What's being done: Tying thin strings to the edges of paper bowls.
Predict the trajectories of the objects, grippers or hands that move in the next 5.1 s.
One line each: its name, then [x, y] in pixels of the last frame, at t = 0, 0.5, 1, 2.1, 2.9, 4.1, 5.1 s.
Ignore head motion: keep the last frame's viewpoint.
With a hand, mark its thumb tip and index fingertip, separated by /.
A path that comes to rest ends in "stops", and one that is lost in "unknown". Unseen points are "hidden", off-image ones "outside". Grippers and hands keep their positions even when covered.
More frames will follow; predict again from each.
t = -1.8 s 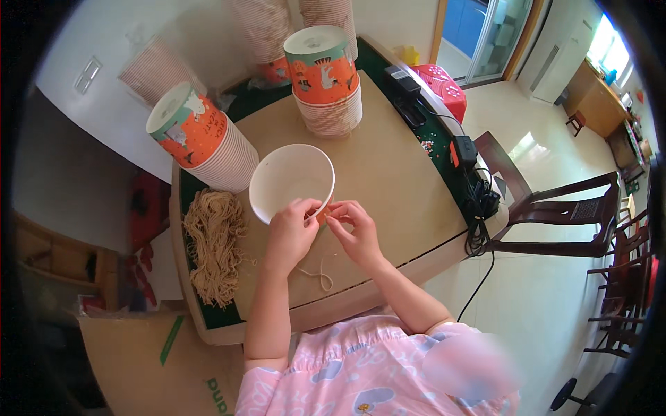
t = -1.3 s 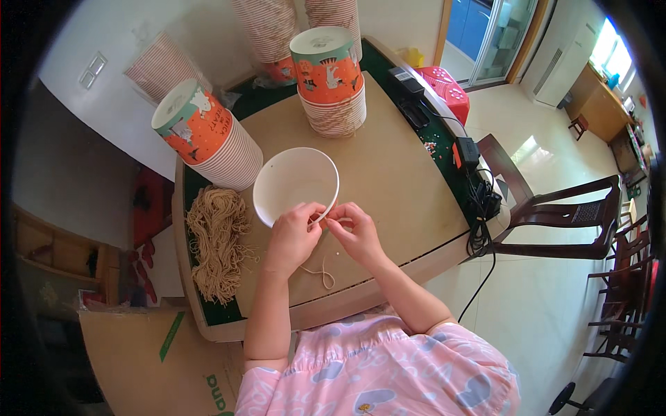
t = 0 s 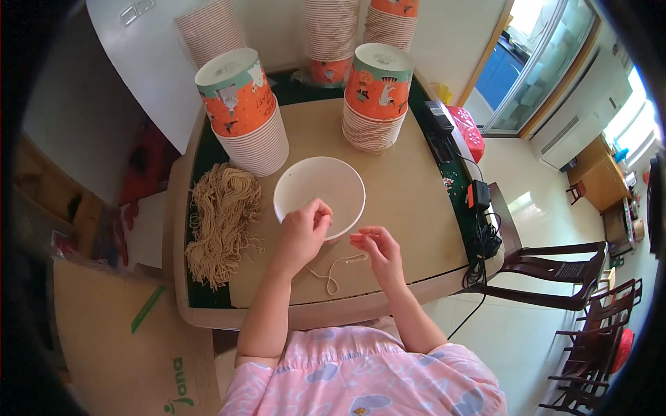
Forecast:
paper bowl with white interior: [319, 198] [319, 198] [316, 195] [314, 199] [313, 198] [312, 202] [309, 211]
thin beige string: [332, 272] [343, 260] [331, 279] [331, 275] [328, 251] [311, 260] [317, 269]
left hand: [328, 217]/[329, 217] [335, 264]/[333, 262] [339, 231]/[346, 217] [332, 237]/[338, 223] [330, 222]/[330, 221] [340, 226]/[340, 223] [345, 229]/[341, 232]
right hand: [363, 235]/[359, 233] [357, 273]/[355, 268] [354, 232]/[360, 229] [340, 235]/[348, 232] [347, 234]/[351, 226] [345, 219]/[344, 215] [443, 197]/[447, 187]

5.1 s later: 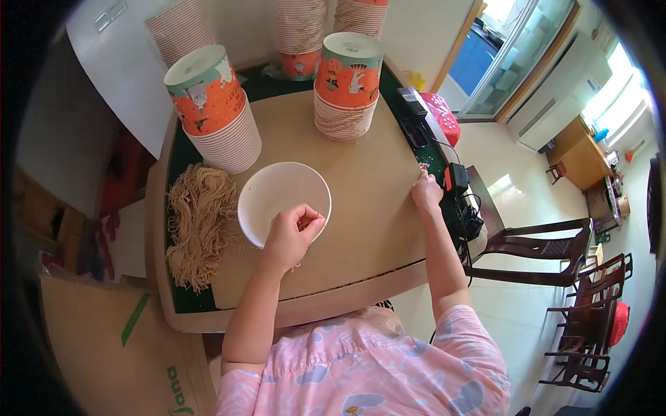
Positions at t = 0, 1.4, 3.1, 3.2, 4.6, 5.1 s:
thin beige string: [297, 262] [277, 259] [306, 240] stops
left hand: [322, 220]/[318, 223] [313, 215]/[312, 236] [312, 242]/[311, 238] [312, 242]/[311, 238] [307, 241]/[304, 234] [308, 242]/[304, 239]
right hand: [420, 181]/[423, 171] [310, 222]/[320, 220] [319, 240]/[313, 234] stops

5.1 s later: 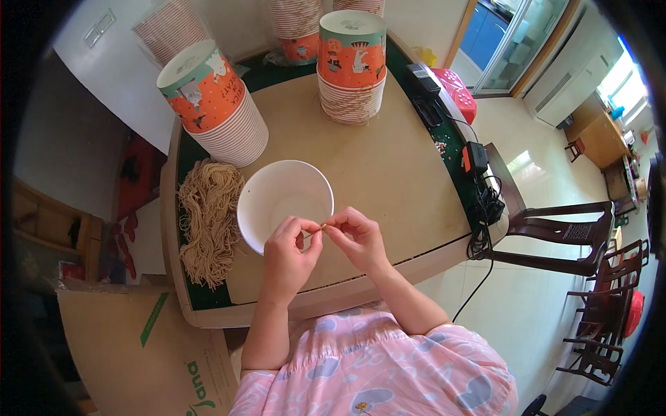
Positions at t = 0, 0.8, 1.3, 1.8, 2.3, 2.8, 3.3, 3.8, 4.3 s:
left hand: [318, 234]/[314, 232] [318, 234]/[315, 232] [317, 232]/[314, 231] [318, 232]/[315, 229] [307, 227]/[306, 225] [306, 229]/[306, 222] [302, 224]/[303, 220] stops

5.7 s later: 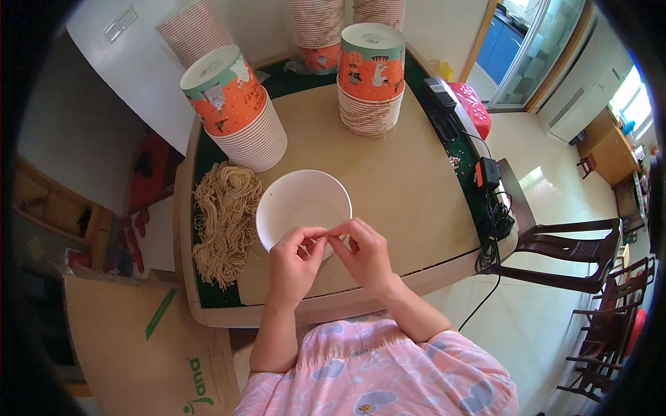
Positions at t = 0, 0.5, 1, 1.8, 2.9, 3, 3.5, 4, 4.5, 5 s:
left hand: [324, 240]/[323, 234] [322, 241]/[320, 236] [318, 241]/[315, 233] [316, 238]/[316, 231] [316, 229]/[317, 232] [316, 230]/[316, 232] [320, 247]/[319, 247] [319, 243]/[317, 240] stops

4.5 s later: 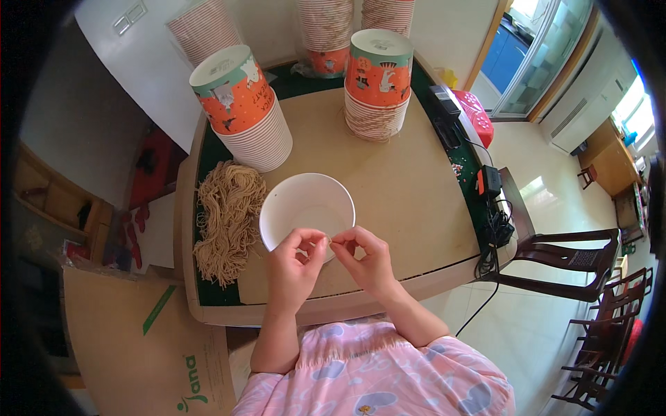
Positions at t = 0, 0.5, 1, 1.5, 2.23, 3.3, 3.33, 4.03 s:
paper bowl with white interior: [307, 216] [308, 216] [308, 216] [305, 217] [331, 240] [315, 228] [315, 228] [291, 205]
thin beige string: [329, 241] [329, 242] [331, 245] [332, 248] [311, 192] [301, 235] [301, 236] [343, 247]
left hand: [321, 240]/[320, 239] [324, 243]/[322, 240] [325, 246]/[324, 250] [314, 244]/[318, 254] [258, 217]/[264, 199] [293, 306]/[303, 292] [294, 305]/[303, 289] [315, 240]/[315, 234]
right hand: [334, 247]/[336, 242] [334, 246]/[336, 241] [337, 247]/[337, 242] [343, 253]/[345, 249] [355, 184]/[355, 187] [315, 315]/[311, 302] [315, 314]/[312, 302] [399, 265]/[394, 260]

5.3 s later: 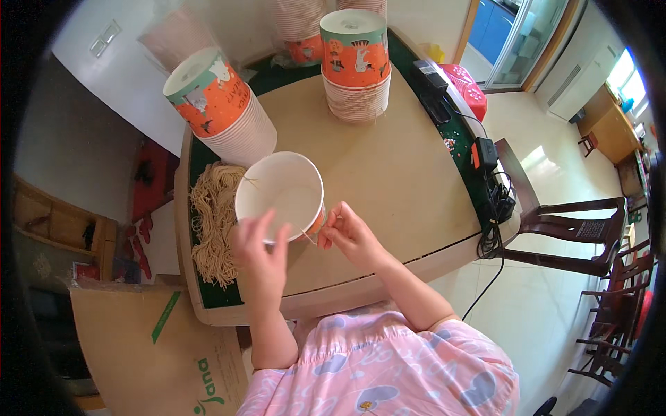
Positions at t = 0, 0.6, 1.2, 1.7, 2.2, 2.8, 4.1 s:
paper bowl with white interior: [280, 197] [285, 196] [289, 199] [287, 200] [285, 204] [284, 205] [287, 210]
thin beige string: [310, 238] [312, 247] [316, 251] [316, 252] [314, 250] [318, 229] [324, 224]
left hand: [286, 230]/[280, 214] [311, 220]/[319, 216] [315, 225]/[322, 220] [315, 226]/[322, 221] [317, 227]/[321, 224] [310, 229]/[310, 226] [329, 228]/[327, 224]
right hand: [327, 226]/[332, 224] [324, 226]/[330, 225] [328, 230]/[336, 228] [326, 228]/[334, 228] [325, 227]/[335, 226] [329, 237]/[324, 220] [328, 227]/[332, 193]

